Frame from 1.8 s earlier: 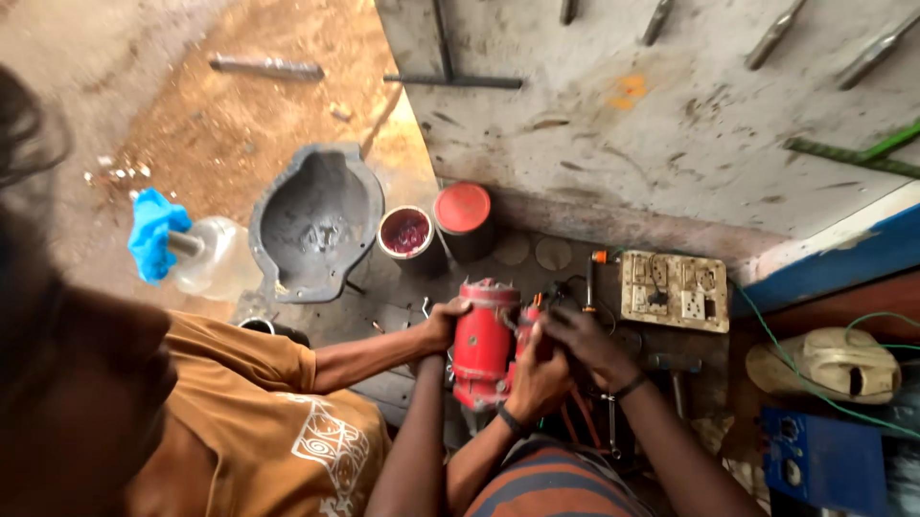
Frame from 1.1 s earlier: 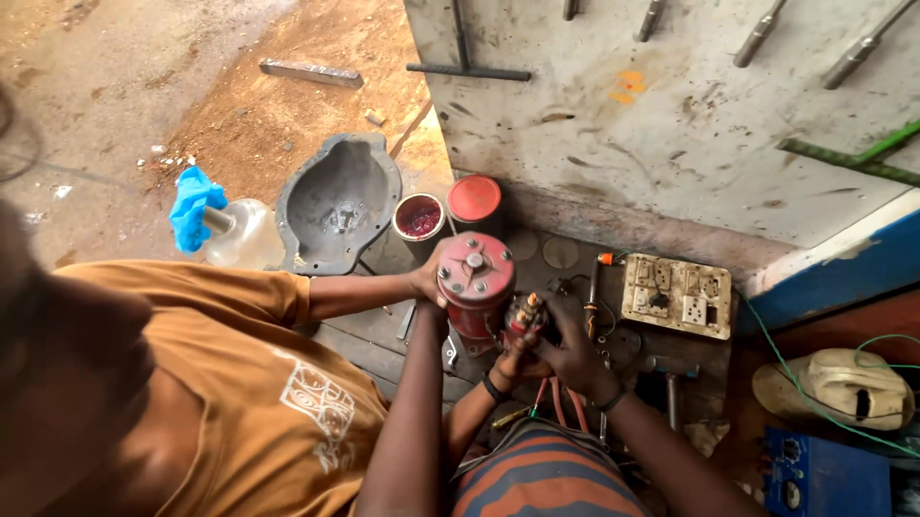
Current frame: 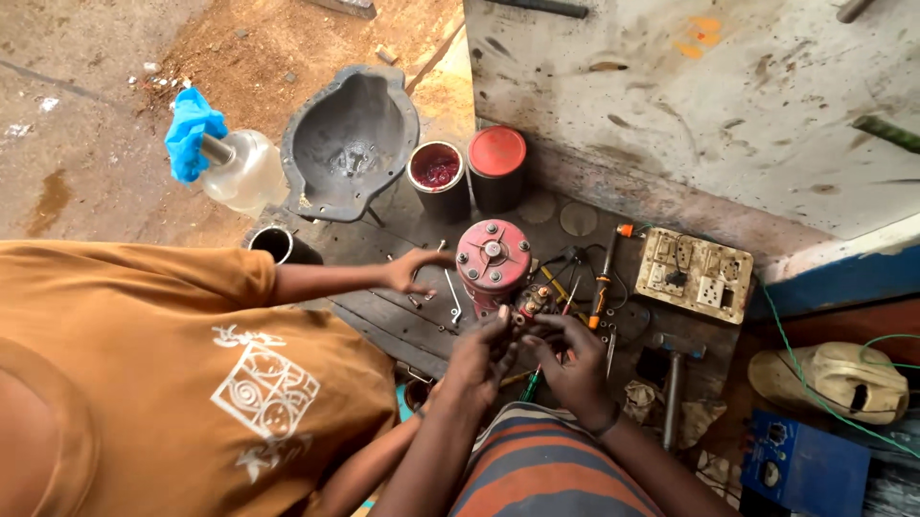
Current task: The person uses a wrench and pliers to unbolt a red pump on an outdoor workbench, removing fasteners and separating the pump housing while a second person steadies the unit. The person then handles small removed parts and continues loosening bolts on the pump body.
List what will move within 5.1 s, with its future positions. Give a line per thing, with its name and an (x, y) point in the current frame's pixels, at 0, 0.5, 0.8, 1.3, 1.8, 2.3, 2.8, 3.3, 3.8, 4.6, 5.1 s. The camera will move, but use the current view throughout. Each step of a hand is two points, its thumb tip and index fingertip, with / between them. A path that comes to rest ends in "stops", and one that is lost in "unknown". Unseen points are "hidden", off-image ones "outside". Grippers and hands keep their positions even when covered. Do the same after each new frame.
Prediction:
left hand: (501, 315)/(506, 316) (511, 302)/(523, 311) (514, 304)/(520, 308) (517, 303)/(522, 308) (513, 306)/(518, 310) (501, 311)/(505, 291) (504, 311)/(513, 300) (498, 318)/(512, 302) (501, 319)/(520, 301) (499, 311)/(509, 299) (498, 315)/(509, 304)
right hand: (530, 337)/(539, 318) (534, 311)/(542, 295) (528, 314)/(531, 270) (533, 314)/(530, 267) (534, 322)/(535, 265) (521, 322)/(530, 268) (524, 320)/(524, 279) (526, 326)/(527, 283) (523, 323)/(525, 282) stops

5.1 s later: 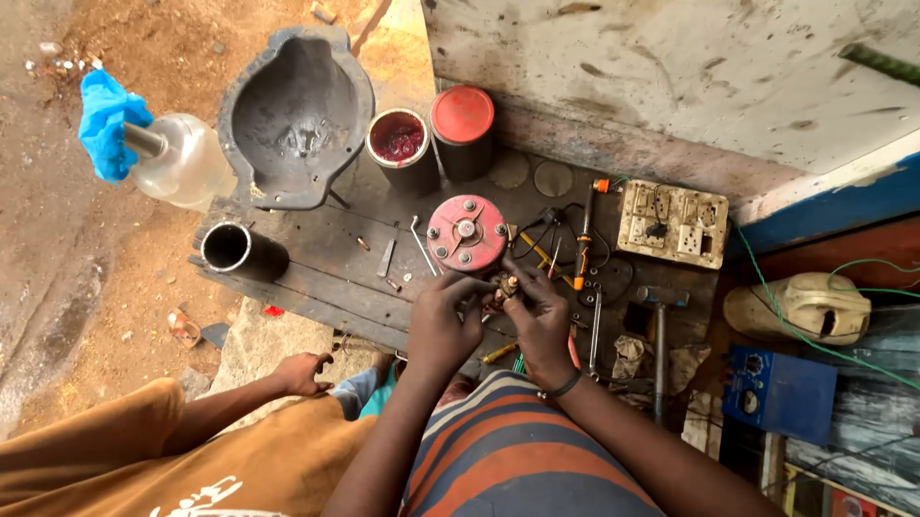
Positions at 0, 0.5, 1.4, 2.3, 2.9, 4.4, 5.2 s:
small metal nut: hidden hidden hidden hidden hidden (549, 301) (491, 300)
left hand: (480, 300)/(490, 288) (487, 302)/(483, 293) (499, 306)/(491, 292) (494, 306)/(489, 290) (394, 302)/(390, 292) (491, 316)/(488, 300) (478, 322)/(486, 295)
right hand: (506, 296)/(504, 261) (514, 299)/(511, 266) (592, 278)/(595, 270) (586, 300)/(595, 290) (591, 299)/(593, 292) (555, 306)/(556, 297) (501, 313)/(492, 294)

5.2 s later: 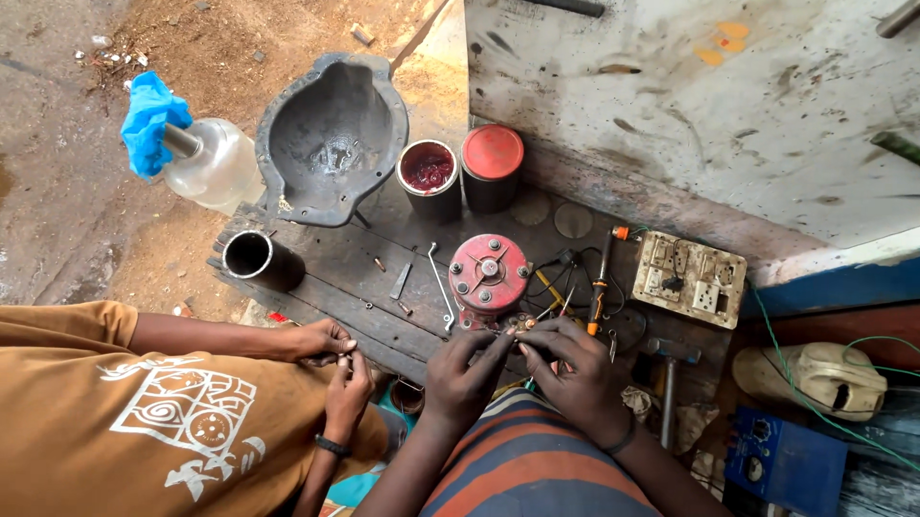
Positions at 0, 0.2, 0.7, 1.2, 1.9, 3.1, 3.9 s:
small metal nut: (515, 336) (510, 338) (534, 327) (528, 340) (539, 335) (512, 333) (499, 340)
left hand: (499, 357)/(511, 331) (501, 348)/(505, 330) (511, 341)/(505, 328) (508, 347)/(505, 330) (507, 342)/(506, 324) (506, 344)/(505, 322) (496, 349)/(497, 323)
right hand: (524, 350)/(517, 331) (520, 349)/(517, 332) (539, 336)/(542, 327) (537, 346)/(540, 336) (545, 341)/(551, 332) (518, 351)/(514, 331) (508, 349)/(506, 327)

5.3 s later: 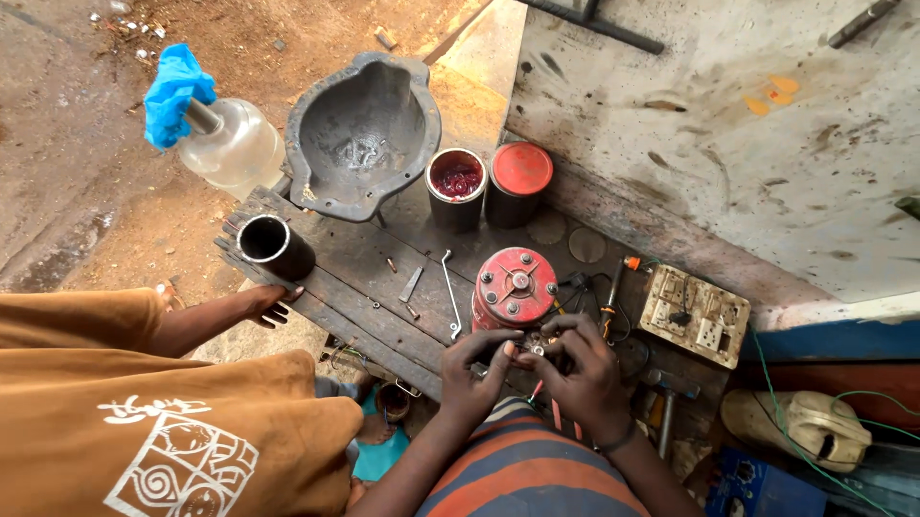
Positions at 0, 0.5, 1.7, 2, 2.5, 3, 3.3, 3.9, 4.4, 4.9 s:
left hand: (512, 347)/(516, 337) (501, 345)/(509, 337) (529, 364)/(526, 340) (528, 360)/(526, 339) (547, 370)/(544, 355) (551, 366)/(542, 351) (545, 360)/(549, 348) stops
right hand: (528, 358)/(543, 345) (525, 357)/(536, 347) (536, 351)/(543, 346) (550, 356)/(548, 342) (611, 408)/(613, 405) (550, 453)/(561, 415) (562, 441)/(562, 433) (587, 452)/(592, 442) (606, 454)/(609, 444) (596, 449)/(601, 438)

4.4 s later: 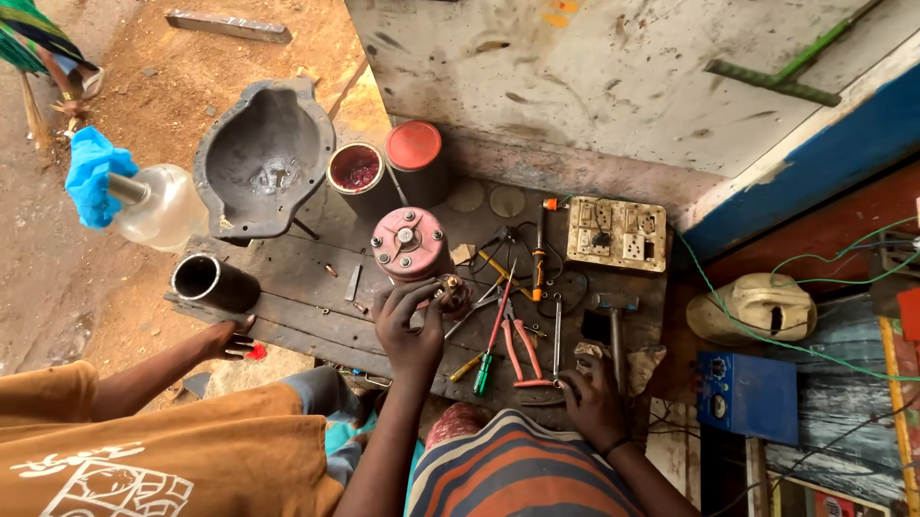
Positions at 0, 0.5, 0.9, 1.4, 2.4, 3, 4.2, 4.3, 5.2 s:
long silver ring wrench: hidden hidden hidden hidden (333, 301) (418, 341) (461, 308) (496, 287) (482, 271)
left hand: (437, 298)/(436, 286) (437, 298)/(432, 289) (430, 299)/(426, 289) (381, 322)/(378, 318) (343, 357)/(345, 351) (391, 346)/(394, 334) (408, 290)/(418, 284) (393, 285)/(413, 281) (414, 289)/(416, 277)
right hand: (563, 386)/(563, 377) (556, 385)/(559, 374) (539, 374)/(543, 364) (492, 387)/(479, 363) (418, 373)/(424, 372) (439, 347)/(423, 332) (482, 319)/(489, 306) (489, 330)/(493, 323) (540, 239)/(514, 255)

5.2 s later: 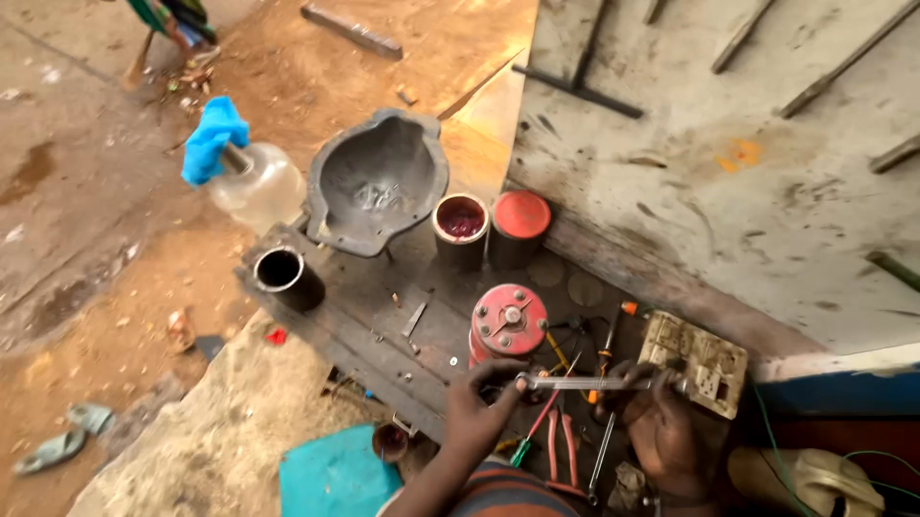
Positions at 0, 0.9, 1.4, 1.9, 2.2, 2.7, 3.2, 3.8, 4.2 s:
long silver ring wrench: (595, 383) (565, 351) (559, 458) (491, 426) (371, 434) (464, 329) (493, 319) (516, 318) (521, 317)
left hand: (520, 379)/(521, 365) (516, 377)/(517, 370) (522, 391)/(531, 371) (495, 383)/(512, 289) (493, 368)/(511, 291) (491, 379)/(499, 320) (497, 385)/(504, 312) (501, 386)/(509, 300) (511, 396)/(489, 310)
right hand: (665, 371)/(630, 376) (625, 304)/(599, 321) outside outside (382, 453)/(370, 436) (405, 301)/(414, 277) (461, 263)/(470, 245) (507, 254)/(523, 249) (515, 275)/(520, 262)

